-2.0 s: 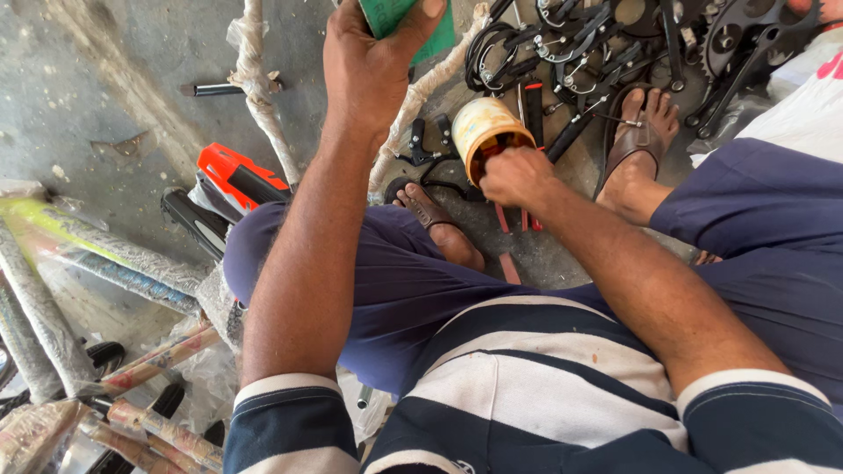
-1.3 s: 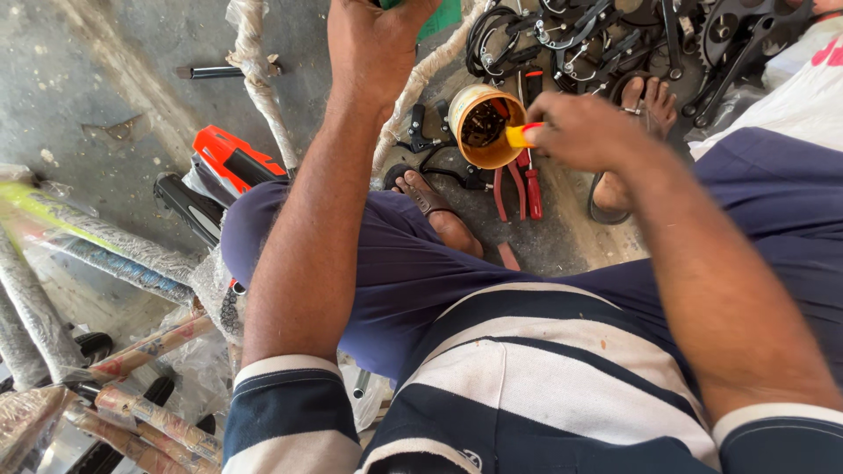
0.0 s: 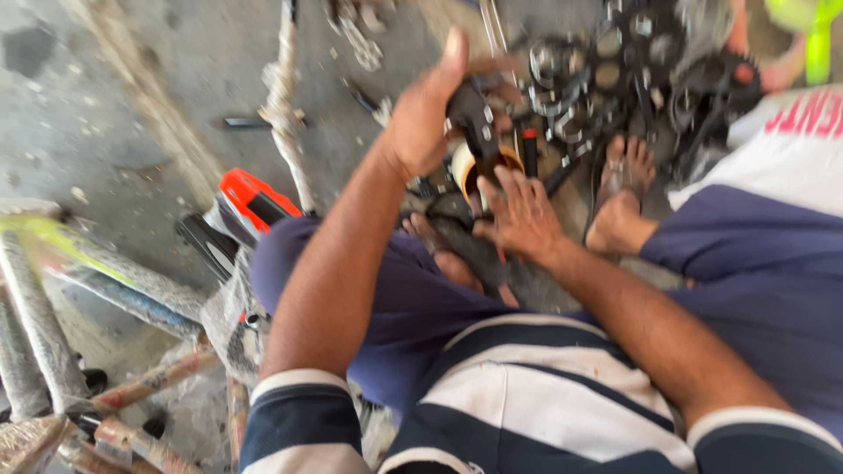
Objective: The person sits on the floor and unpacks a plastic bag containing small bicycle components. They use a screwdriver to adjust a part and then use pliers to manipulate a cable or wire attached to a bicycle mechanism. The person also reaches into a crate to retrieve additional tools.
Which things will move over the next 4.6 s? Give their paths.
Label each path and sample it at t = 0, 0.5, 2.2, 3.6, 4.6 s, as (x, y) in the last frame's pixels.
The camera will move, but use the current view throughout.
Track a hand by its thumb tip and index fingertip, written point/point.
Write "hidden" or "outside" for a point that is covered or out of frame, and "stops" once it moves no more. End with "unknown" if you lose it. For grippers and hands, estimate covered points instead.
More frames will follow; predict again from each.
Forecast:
orange and cream plastic tub: (482, 169) (477, 169) outside stops
green rectangular block: (505, 172) (481, 183) outside stops
black bicycle brake lever: (472, 116) (444, 115) outside outside hidden
left hand: (452, 42)/(510, 65) (416, 15)/(490, 46) outside outside outside
right hand: (479, 222)/(483, 177) (506, 163)/(513, 155) outside outside outside

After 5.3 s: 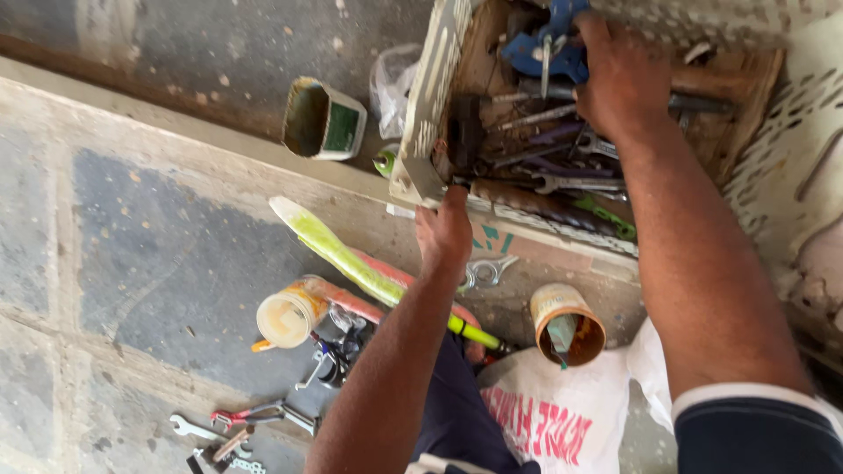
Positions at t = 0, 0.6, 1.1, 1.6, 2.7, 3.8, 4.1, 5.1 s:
black bicycle brake lever: hidden hidden hidden (466, 222) hidden hidden hidden (409, 210)
cream plastic tool crate: (613, 112) (606, 111) (609, 87) (601, 86) (639, 109) (633, 120) (619, 95) (519, 18)
blue tool with long dark handles: (547, 50) (531, 19) stops
long silver ring wrench: (605, 48) (586, 38) outside outside outside (562, 75) (544, 100) (573, 20)
wooden-handled hammer: (674, 44) (674, 44) (674, 44) (674, 44) (674, 44) (585, 87) hidden hidden
hammer with pale wooden handle: (620, 106) (620, 106) (620, 106) (620, 106) (620, 106) (603, 145) (554, 129) hidden
left hand: (457, 188)/(438, 183) (452, 182)/(435, 175) (450, 175)/(441, 170) (449, 173)/(456, 177) (477, 196)/(450, 191) (468, 195)/(430, 183) (453, 184)/(423, 173) (358, 135)/(345, 167)
right hand: (576, 82)/(580, 25) (576, 34)/(584, 22) (505, 187)/(479, 109) (510, 146)/(490, 84) (535, 192)/(514, 153) (551, 105)/(589, 39) (554, 151)/(562, 90) (461, 131)/(444, 5)

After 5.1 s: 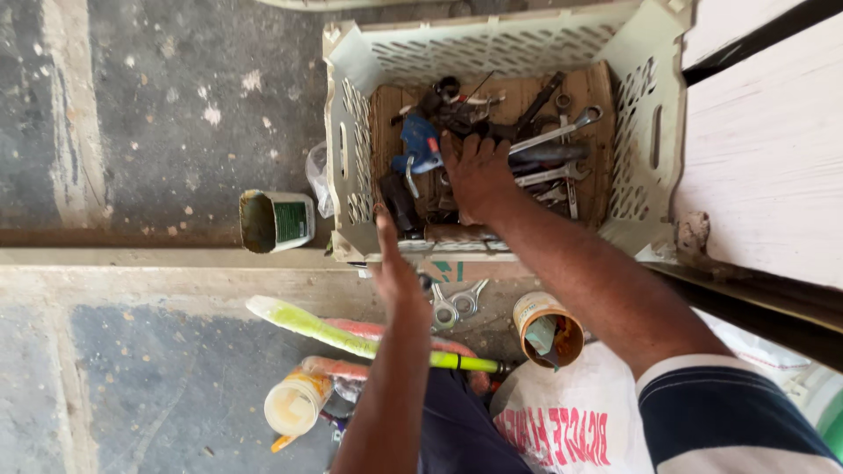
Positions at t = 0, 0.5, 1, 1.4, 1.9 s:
cream plastic tool crate: (504, 138) (548, 143) (556, 170) (569, 170) (599, 168)
long silver ring wrench: (540, 137) (560, 127) (583, 115) stops
wooden-handled hammer: hidden (619, 94) (530, 114) (606, 108) (606, 108)
hammer with pale wooden handle: hidden hidden (542, 130) (579, 138) (579, 138)
left hand: (384, 219)/(373, 249) (424, 234)/(399, 239) (431, 243)/(410, 238) (437, 246)/(405, 239) (457, 234)/(428, 233)
right hand: (467, 219)/(449, 132) (529, 131)/(501, 90) (620, 151)/(604, 117) (581, 205)/(578, 159) (590, 215)/(578, 180)

